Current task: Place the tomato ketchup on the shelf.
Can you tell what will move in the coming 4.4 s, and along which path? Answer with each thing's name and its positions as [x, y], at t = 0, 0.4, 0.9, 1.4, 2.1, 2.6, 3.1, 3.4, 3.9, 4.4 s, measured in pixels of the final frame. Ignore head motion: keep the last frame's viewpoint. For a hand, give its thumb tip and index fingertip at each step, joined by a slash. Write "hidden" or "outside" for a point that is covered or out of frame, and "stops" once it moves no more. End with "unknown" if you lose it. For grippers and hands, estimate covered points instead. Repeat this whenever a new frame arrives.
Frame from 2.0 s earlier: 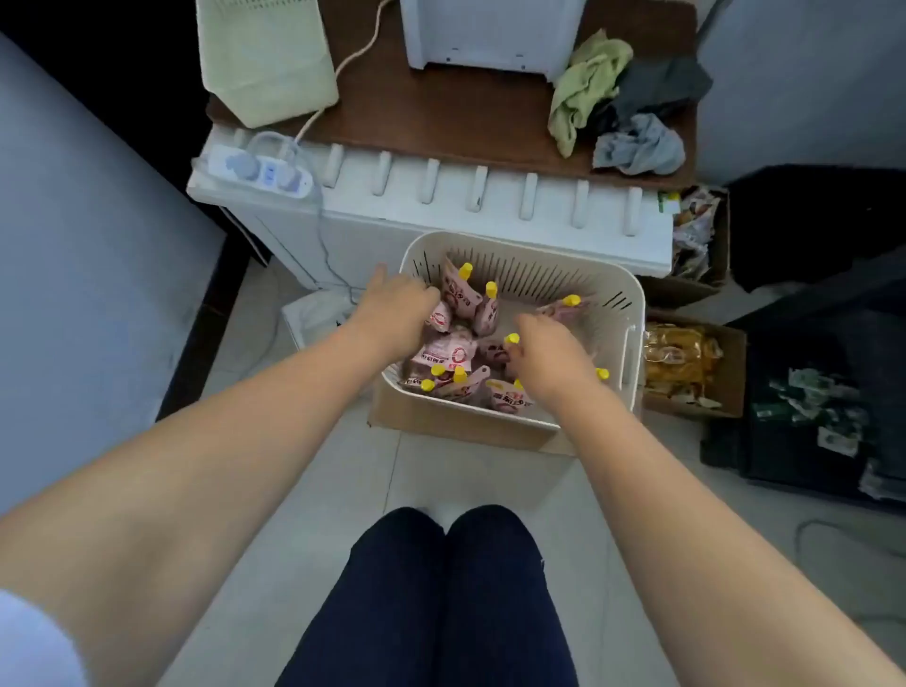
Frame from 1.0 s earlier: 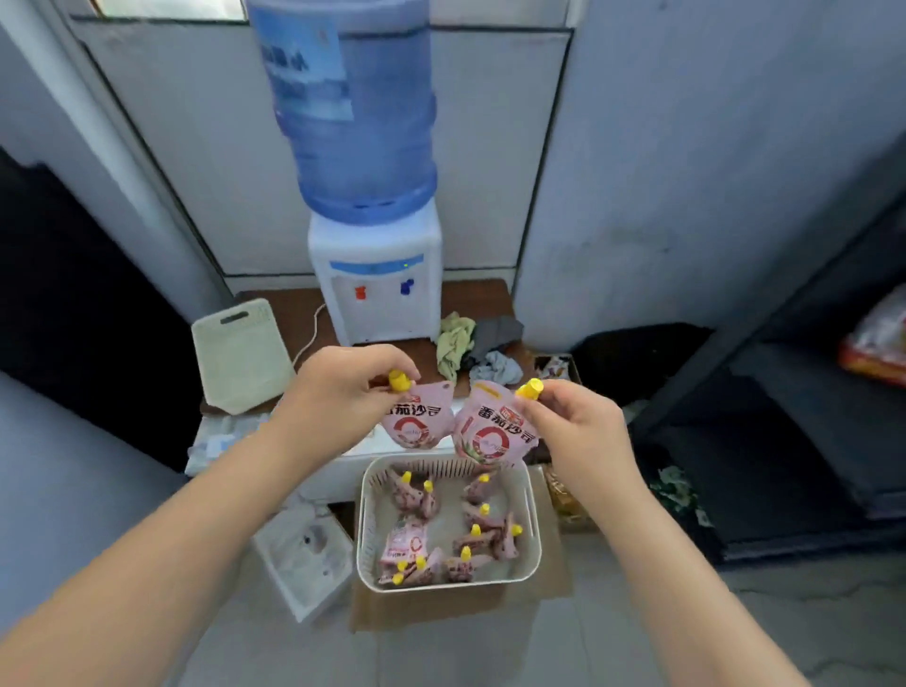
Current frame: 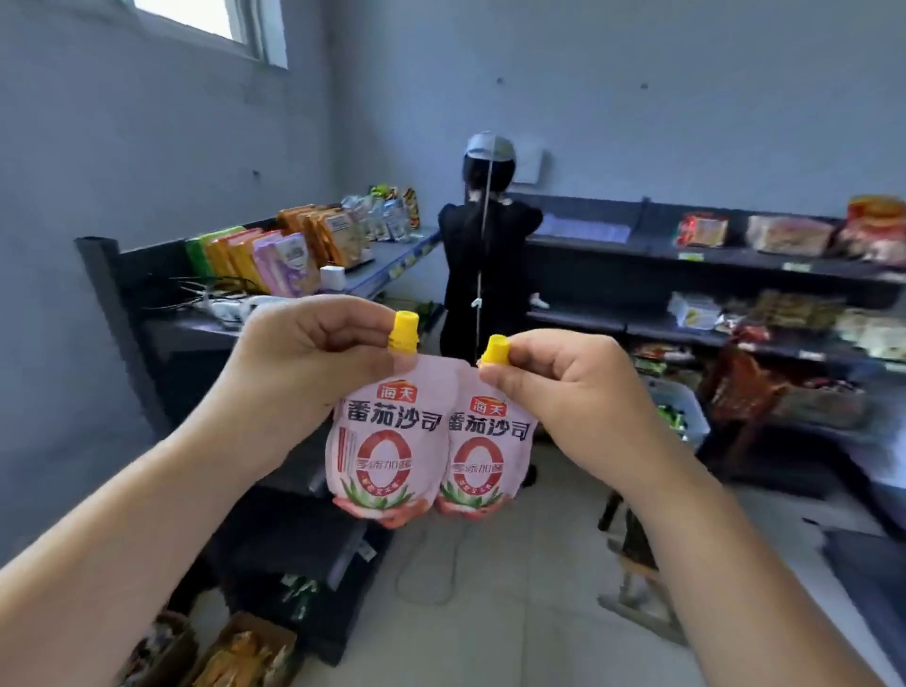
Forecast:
pink ketchup pouch with yellow cap: [392, 436] [816, 388] outside outside outside outside outside outside outside outside
pink ketchup pouch with yellow cap: [486, 441] outside outside outside outside outside hidden hidden outside outside
left hand: [406, 365]/[409, 332] [848, 332]/[854, 308] outside outside outside outside outside outside outside outside
right hand: [485, 369]/[481, 369] outside outside outside outside outside unknown

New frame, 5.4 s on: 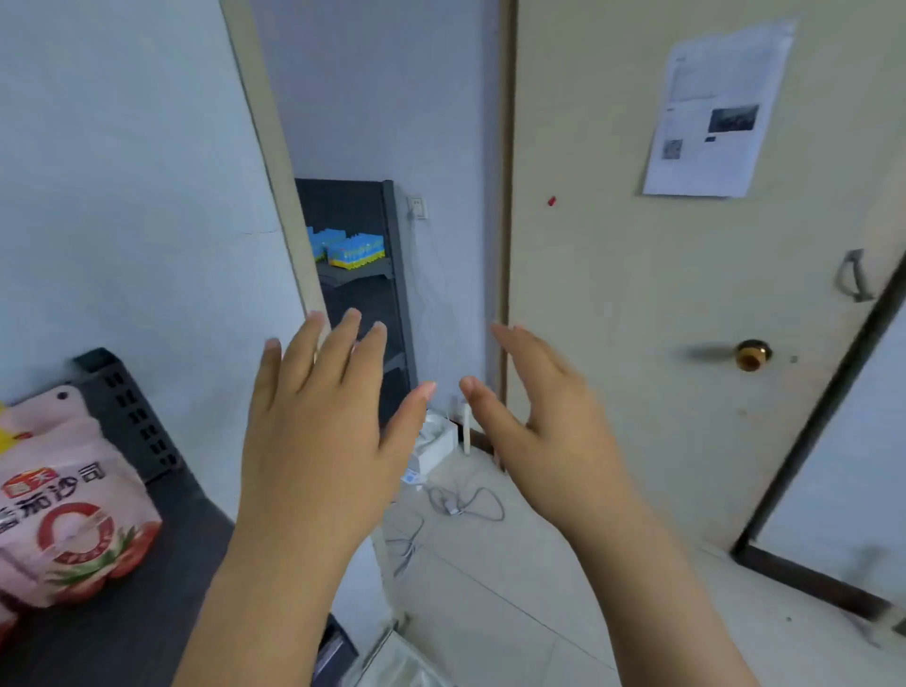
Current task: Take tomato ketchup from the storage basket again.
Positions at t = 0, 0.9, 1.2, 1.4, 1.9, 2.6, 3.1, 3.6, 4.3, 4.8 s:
left hand: [421, 383]/[374, 338] outside outside outside unknown
right hand: [470, 381]/[488, 322] outside outside outside unknown

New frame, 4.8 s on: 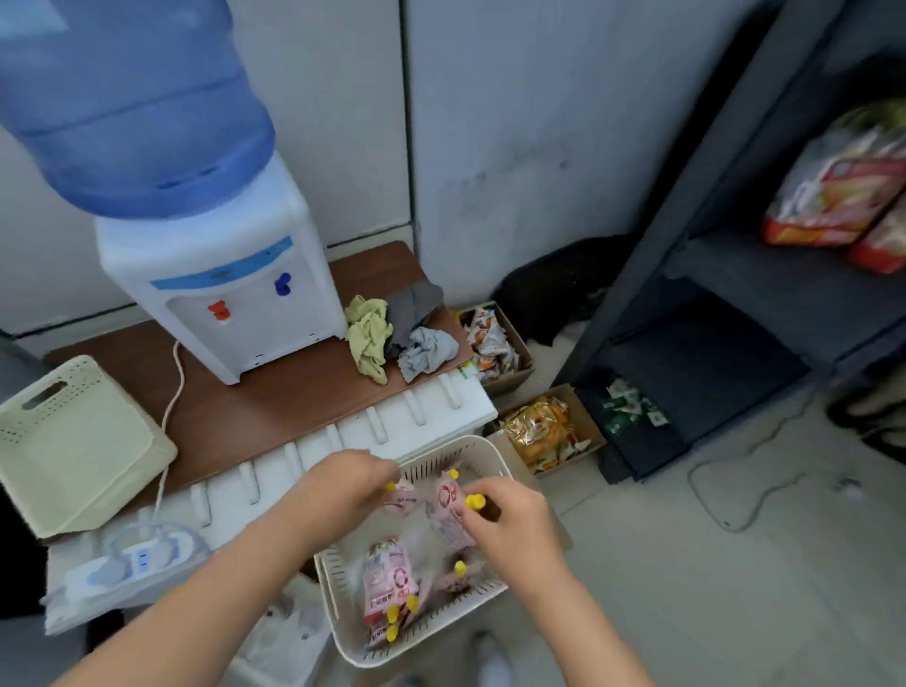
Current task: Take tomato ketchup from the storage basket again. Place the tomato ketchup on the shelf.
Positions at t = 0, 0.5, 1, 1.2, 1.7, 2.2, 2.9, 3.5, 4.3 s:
pink ketchup pouch with yellow cap: [401, 496] [830, 522] hidden hidden hidden hidden hidden hidden hidden
pink ketchup pouch with yellow cap: [452, 507] outside hidden hidden hidden hidden hidden hidden hidden
left hand: [385, 498]/[378, 493] outside unknown
right hand: [462, 512]/[460, 508] outside unknown

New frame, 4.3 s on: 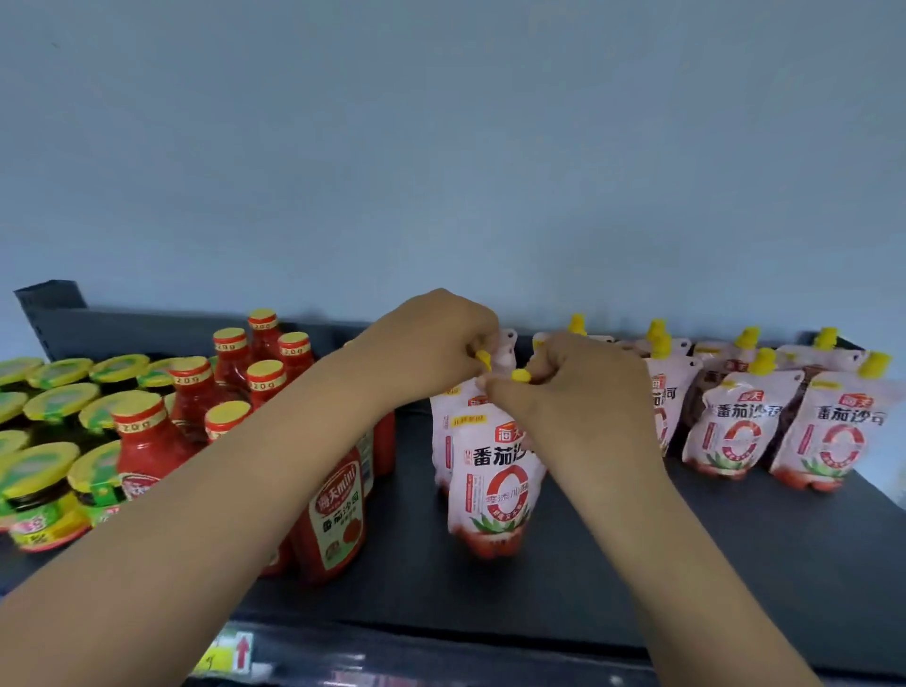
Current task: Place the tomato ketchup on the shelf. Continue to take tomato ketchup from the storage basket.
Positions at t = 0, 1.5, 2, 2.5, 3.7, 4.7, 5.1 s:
pink ketchup pouch with yellow cap: [456, 429] [520, 410] hidden hidden hidden hidden hidden
pink ketchup pouch with yellow cap: [497, 477] [470, 489] stops
left hand: [474, 364]/[486, 356] outside unknown
right hand: [485, 370]/[540, 406] outside unknown

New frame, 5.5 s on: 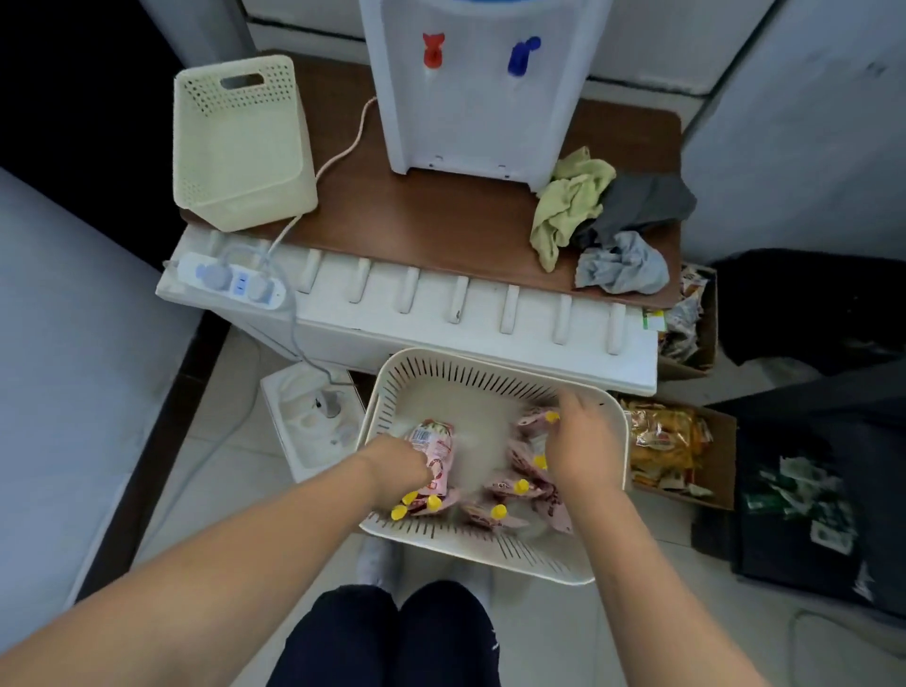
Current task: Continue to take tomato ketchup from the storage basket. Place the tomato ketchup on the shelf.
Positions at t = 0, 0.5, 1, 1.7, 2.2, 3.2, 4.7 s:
pink ketchup pouch with yellow cap: [432, 448] [451, 446] [484, 430] hidden hidden hidden hidden
pink ketchup pouch with yellow cap: [535, 421] [533, 418] [556, 421] hidden hidden hidden hidden
left hand: [393, 481]/[407, 477] [441, 489]/[451, 478] [462, 433]/[458, 431] unknown
right hand: [566, 430]/[562, 407] [571, 427]/[560, 415] [590, 418]/[603, 418] unknown

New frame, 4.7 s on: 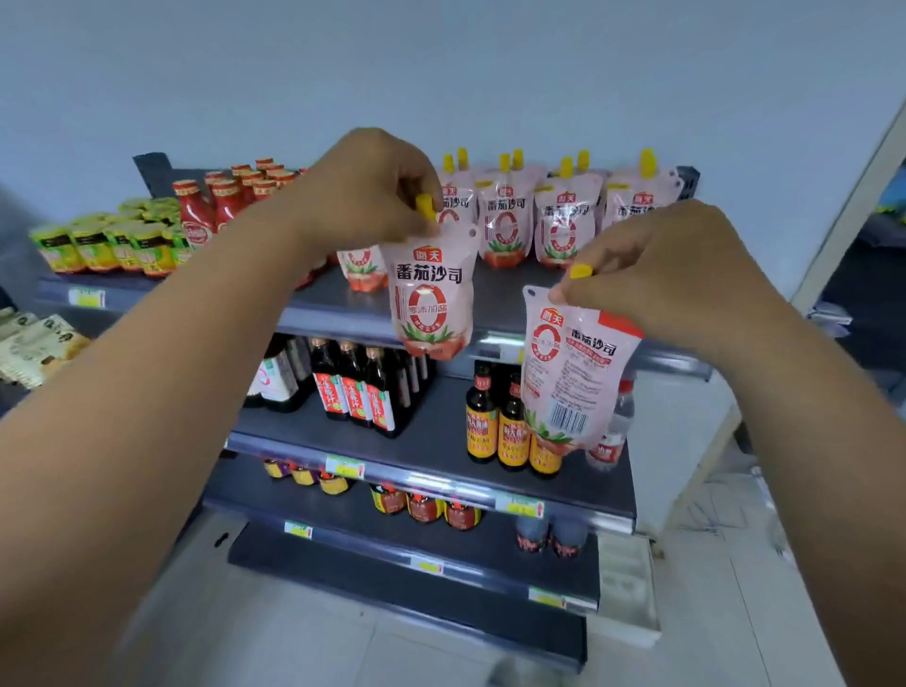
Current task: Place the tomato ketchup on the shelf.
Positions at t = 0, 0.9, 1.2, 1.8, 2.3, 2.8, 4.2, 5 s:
pink ketchup pouch with yellow cap: [430, 289] [438, 214] [416, 187] [436, 186] [456, 185] hidden hidden hidden
pink ketchup pouch with yellow cap: [572, 370] [466, 248] [429, 234] [426, 232] [426, 232] hidden hidden hidden
left hand: [425, 230]/[432, 212] [447, 175]/[447, 163] [433, 159]/[435, 157] [427, 119]/[421, 139] [576, 222]/[583, 209] outside unknown
right hand: [555, 286]/[567, 284] [454, 180]/[480, 190] [432, 172]/[448, 177] [430, 161]/[472, 158] [610, 238]/[687, 204] outside unknown

